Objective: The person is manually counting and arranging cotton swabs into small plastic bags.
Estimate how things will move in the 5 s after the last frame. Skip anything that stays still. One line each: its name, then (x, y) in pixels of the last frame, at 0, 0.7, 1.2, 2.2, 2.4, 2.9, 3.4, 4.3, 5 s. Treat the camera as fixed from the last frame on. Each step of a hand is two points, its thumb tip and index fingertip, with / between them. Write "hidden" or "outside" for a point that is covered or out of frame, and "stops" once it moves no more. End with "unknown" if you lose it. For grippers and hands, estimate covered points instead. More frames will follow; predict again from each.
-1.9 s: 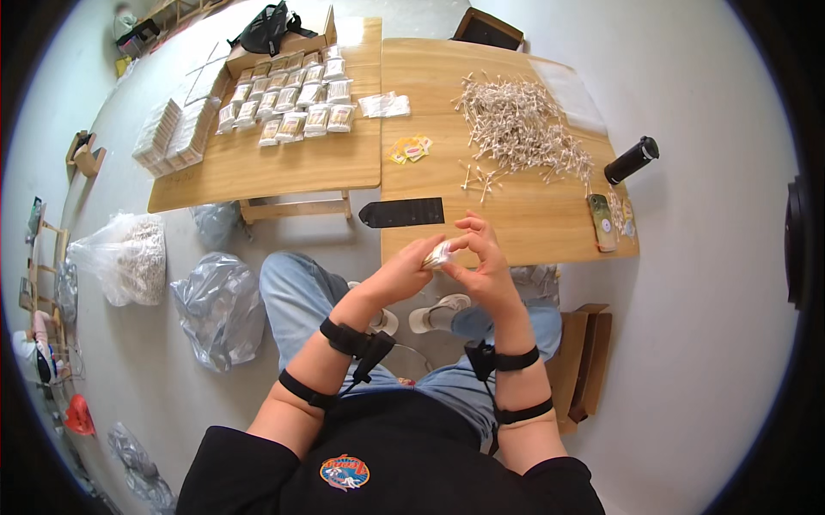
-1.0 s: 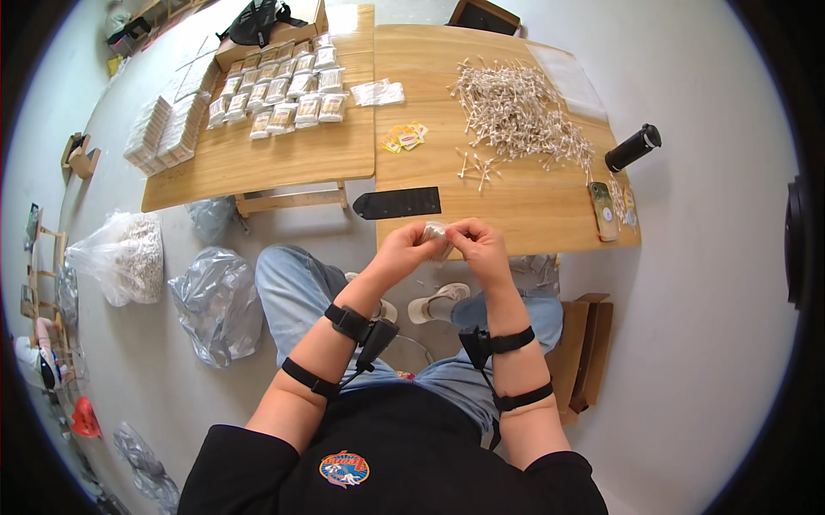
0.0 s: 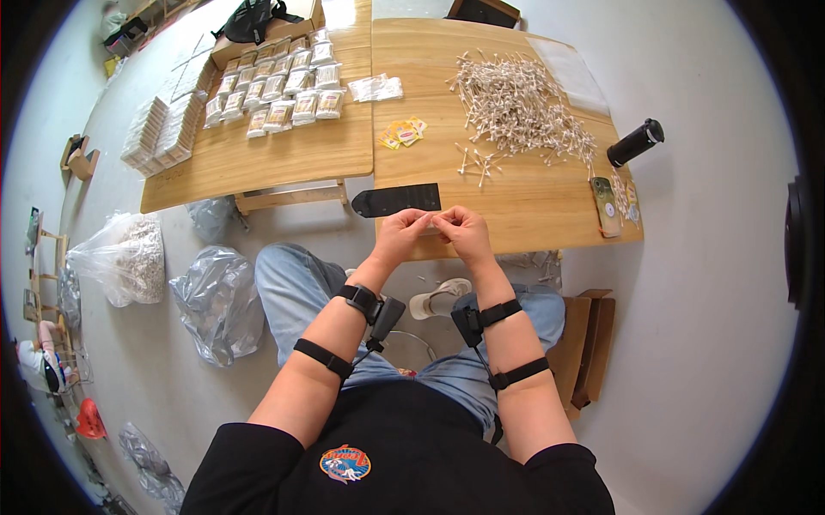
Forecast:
small plastic bag filled with cotton swabs: (429, 227) (430, 238) (424, 287) (438, 287) (443, 293) (440, 304) (431, 310) (433, 243) (375, 239)
left hand: (428, 215)/(433, 217) (423, 227)/(426, 228) (417, 273)/(421, 274) (430, 274)/(430, 273) (440, 286)/(437, 279) (432, 299)/(427, 292) (426, 308)/(421, 301) (433, 224)/(423, 220) (376, 238)/(373, 235)
right hand: (434, 217)/(436, 221) (442, 227)/(442, 231) (444, 285)/(445, 284) (458, 286)/(466, 284) (458, 287)/(463, 283) (463, 302)/(469, 300) (451, 310)/(462, 307) (443, 224)/(450, 228) (422, 234)/(426, 229)

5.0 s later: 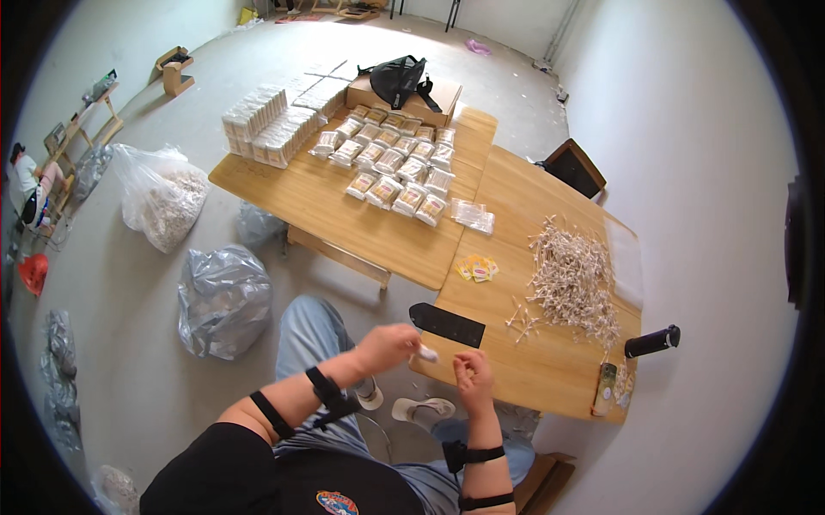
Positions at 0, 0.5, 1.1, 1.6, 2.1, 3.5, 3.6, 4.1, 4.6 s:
small plastic bag filled with cotton swabs: (425, 353) (353, 175) (384, 185) stops
empty clear zip bag: hidden hidden hidden (468, 220) (461, 223) (451, 457) (455, 454) (417, 456) (410, 382)
left hand: (417, 347)/(416, 343) (347, 181)/(343, 180) (384, 190)/(389, 191) (479, 242)/(476, 222) (462, 238)/(459, 217) (454, 432)/(450, 431) (452, 428)/(443, 432) (443, 436)/(444, 439) (417, 399)/(416, 374)
right hand: (455, 361)/(459, 358) (480, 349)/(490, 341) (480, 352)/(490, 344) (476, 351)/(485, 343) (473, 348)/(483, 340) (459, 427)/(457, 431) (462, 430)/(456, 435) (458, 463)/(439, 455) (456, 396)/(448, 381)

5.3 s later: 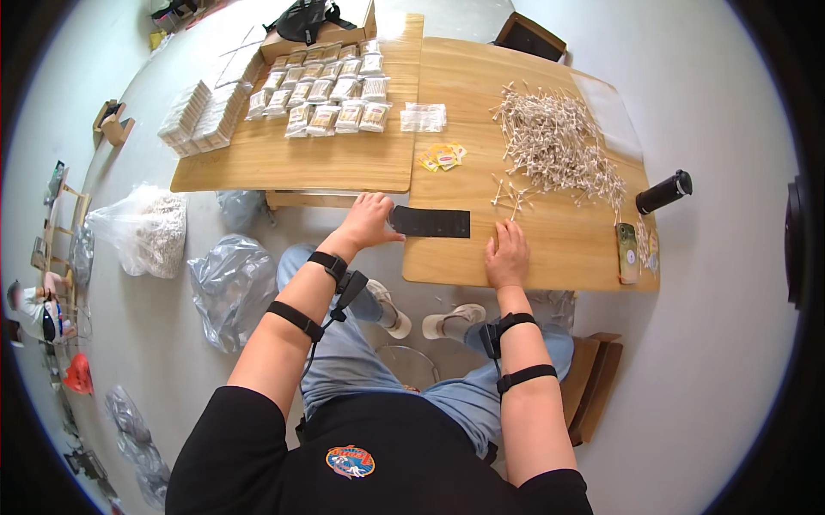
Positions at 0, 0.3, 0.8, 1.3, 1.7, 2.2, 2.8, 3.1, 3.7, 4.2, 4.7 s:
empty clear zip bag: (382, 219) (378, 216) (392, 217) (403, 219) stops
small bunch of wooden cotton swabs: (513, 197) (513, 197) (513, 197) (513, 197) (513, 197) (509, 196) (503, 198) (481, 240) stops
left hand: (399, 240)/(388, 209) (404, 243)/(392, 206) (425, 247)/(431, 198) (435, 238)/(431, 193) (445, 239)/(444, 204) (465, 245)/(462, 218) (470, 248)/(470, 220) (470, 251)/(468, 222) (471, 250)/(468, 232) (468, 248)/(464, 219) (472, 253)/(468, 220)

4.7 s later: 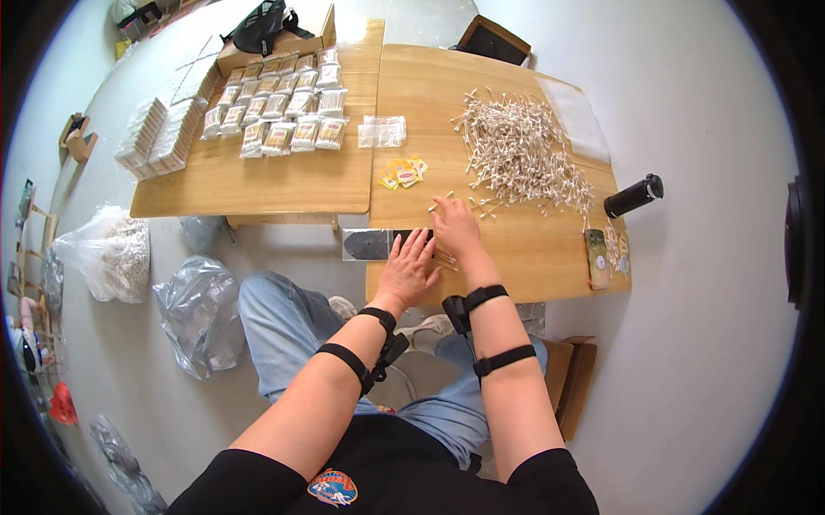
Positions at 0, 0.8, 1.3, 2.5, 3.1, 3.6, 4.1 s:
right hand: (434, 214)/(437, 203) (489, 224)/(487, 213) (463, 238)/(467, 238) (463, 236)/(465, 229) (475, 213)/(478, 213) (464, 242)/(458, 238) (463, 242)/(466, 227)

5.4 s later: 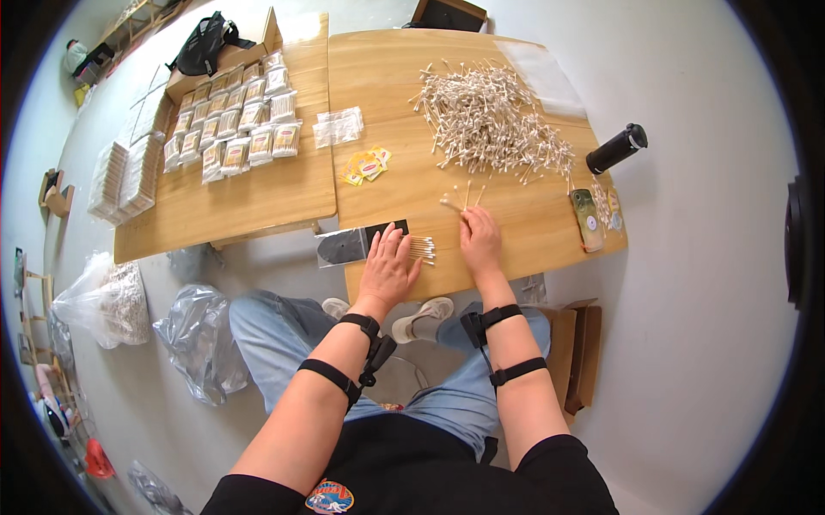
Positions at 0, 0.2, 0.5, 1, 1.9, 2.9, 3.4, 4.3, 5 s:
wooden cotton swab: (481, 196) (467, 201) stops
wooden cotton swab: (452, 205) (446, 214) (449, 216) (447, 221) (449, 219) (459, 221) stops
right hand: (461, 225)/(465, 212) (464, 225)/(469, 215) (463, 221)/(467, 218) (451, 231)/(452, 229) (462, 232)/(464, 231) (419, 249)/(427, 218) (423, 250)/(425, 222) (445, 250)/(438, 248) (443, 250)/(435, 244)

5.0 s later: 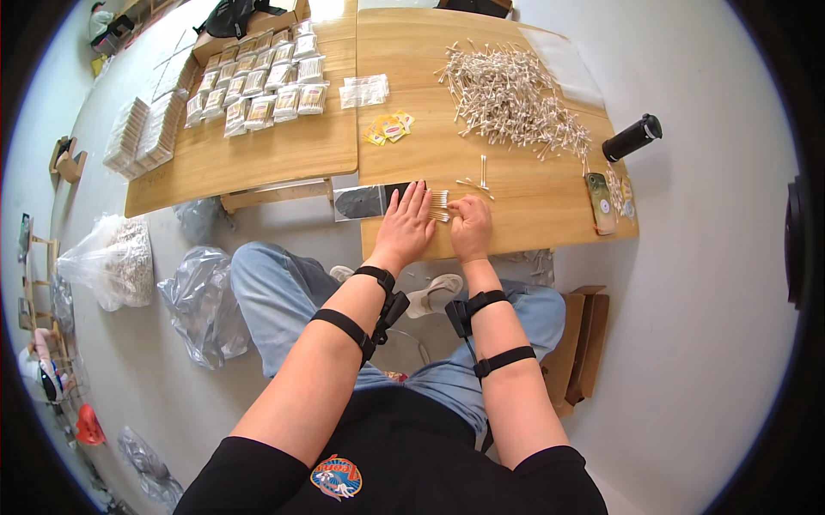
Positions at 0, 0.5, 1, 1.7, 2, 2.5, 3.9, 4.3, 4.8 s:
wooden cotton swab: (477, 187) (477, 187) (477, 187) (477, 187) (477, 187) (457, 187) (471, 173) stops
right hand: (459, 215)/(451, 208) (458, 213)/(452, 205) (458, 212)/(451, 201) (456, 207)/(450, 191) (453, 206)/(453, 196) (469, 196)/(469, 195) (438, 219)/(446, 192) stops

